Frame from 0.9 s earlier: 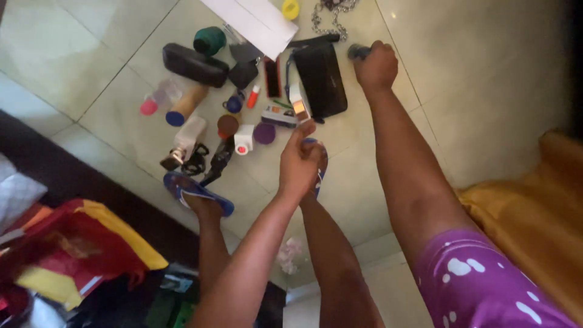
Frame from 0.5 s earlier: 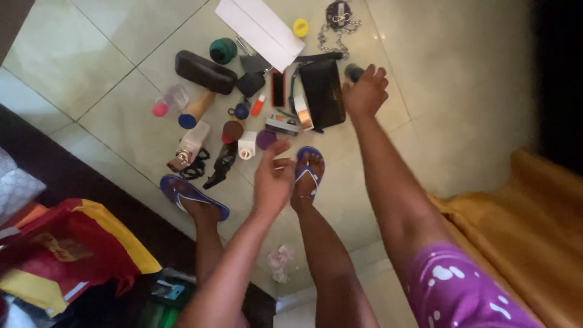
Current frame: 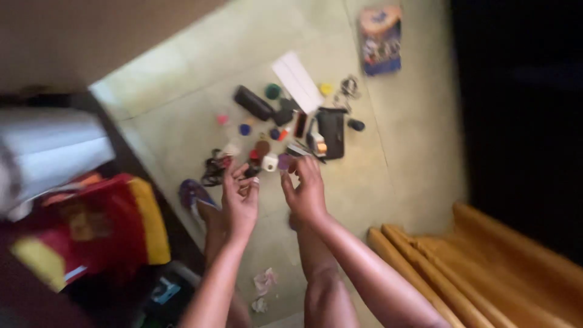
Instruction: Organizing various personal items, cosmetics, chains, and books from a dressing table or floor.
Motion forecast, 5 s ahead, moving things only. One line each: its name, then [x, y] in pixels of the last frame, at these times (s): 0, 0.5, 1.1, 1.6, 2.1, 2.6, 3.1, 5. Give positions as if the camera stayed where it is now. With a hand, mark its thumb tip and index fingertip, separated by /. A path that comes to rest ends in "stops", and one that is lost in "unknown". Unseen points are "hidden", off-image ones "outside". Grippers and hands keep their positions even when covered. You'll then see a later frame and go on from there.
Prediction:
left hand: [255, 183]/[234, 161] outside outside outside outside outside outside unknown
right hand: [285, 174]/[288, 160] outside outside outside outside outside unknown

